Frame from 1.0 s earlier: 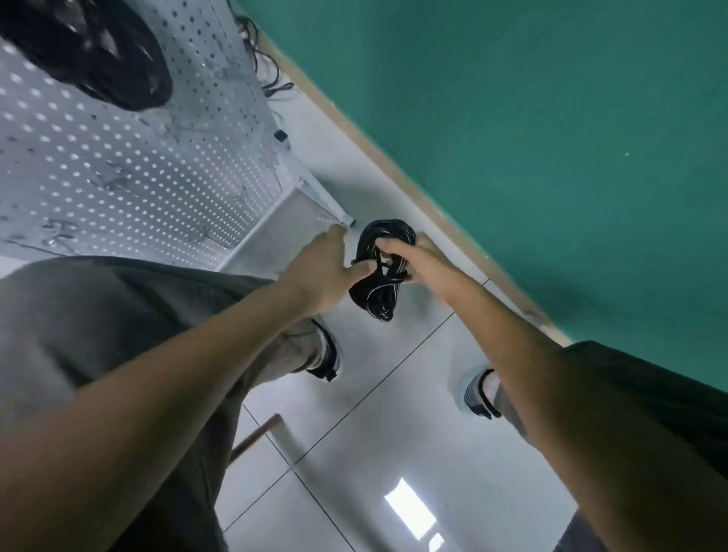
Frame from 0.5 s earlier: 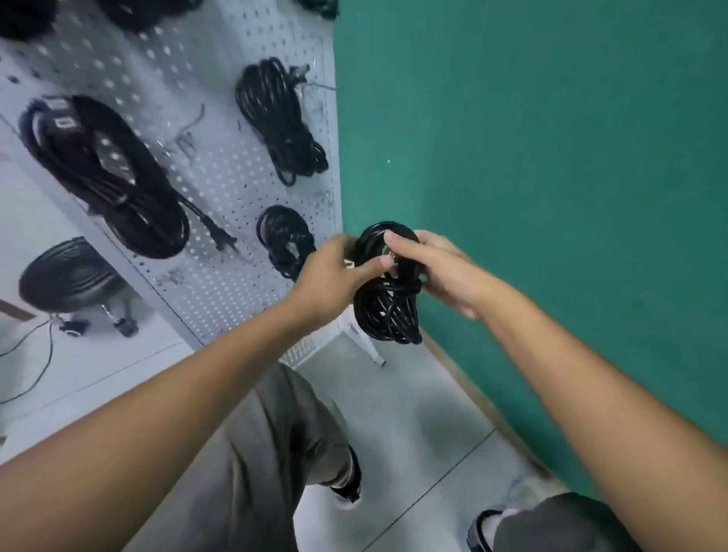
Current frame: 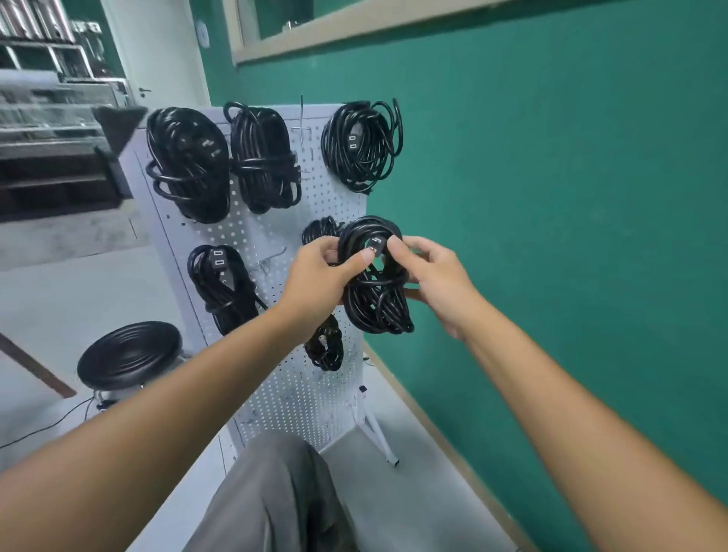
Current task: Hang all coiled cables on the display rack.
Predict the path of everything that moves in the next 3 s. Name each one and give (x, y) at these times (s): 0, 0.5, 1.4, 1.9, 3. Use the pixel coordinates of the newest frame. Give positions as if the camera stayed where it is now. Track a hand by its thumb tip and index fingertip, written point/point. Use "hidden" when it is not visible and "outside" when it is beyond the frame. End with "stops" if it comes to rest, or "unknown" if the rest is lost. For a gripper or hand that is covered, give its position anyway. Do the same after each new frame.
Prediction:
coiled black power cable: (374, 274) (356, 188) (320, 110) (318, 110) (312, 135)
left hand: (371, 252)/(363, 252) (356, 157)/(335, 166) (304, 82)/(273, 64) (299, 75)/(267, 68) (302, 109)/(287, 83)
right hand: (387, 241)/(382, 247) (376, 143)/(356, 153) (319, 53)/(304, 70) (305, 49)/(297, 74) (332, 104)/(326, 109)

